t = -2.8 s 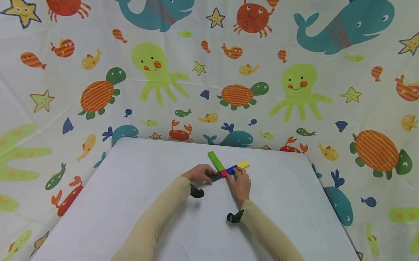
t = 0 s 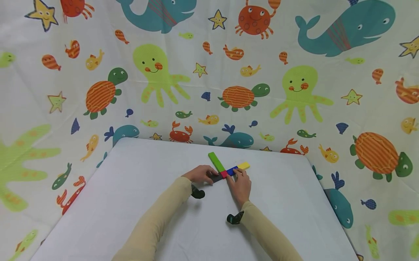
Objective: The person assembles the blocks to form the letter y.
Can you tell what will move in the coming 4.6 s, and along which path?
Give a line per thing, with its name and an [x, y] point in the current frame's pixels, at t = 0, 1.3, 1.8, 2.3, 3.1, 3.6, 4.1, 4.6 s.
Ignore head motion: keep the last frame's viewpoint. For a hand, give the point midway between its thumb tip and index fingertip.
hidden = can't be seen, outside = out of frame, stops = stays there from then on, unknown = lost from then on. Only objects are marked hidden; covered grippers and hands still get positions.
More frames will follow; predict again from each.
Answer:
dark gray rectangular block: hidden hidden hidden hidden [171, 202] [171, 202] [178, 196] [182, 197]
left hand: [212, 180] [212, 179] [212, 179] [212, 179] [180, 192] [173, 202] [176, 196] [179, 200]

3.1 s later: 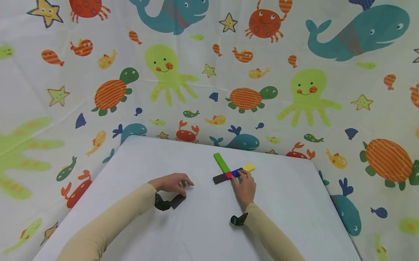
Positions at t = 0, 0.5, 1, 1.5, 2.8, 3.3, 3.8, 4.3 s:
dark gray rectangular block: [177, 201] [177, 201] [184, 195] [188, 196] [201, 184] [204, 183] stops
left hand: [186, 191] [179, 201] [182, 195] [185, 199] [198, 187] [201, 186] stops

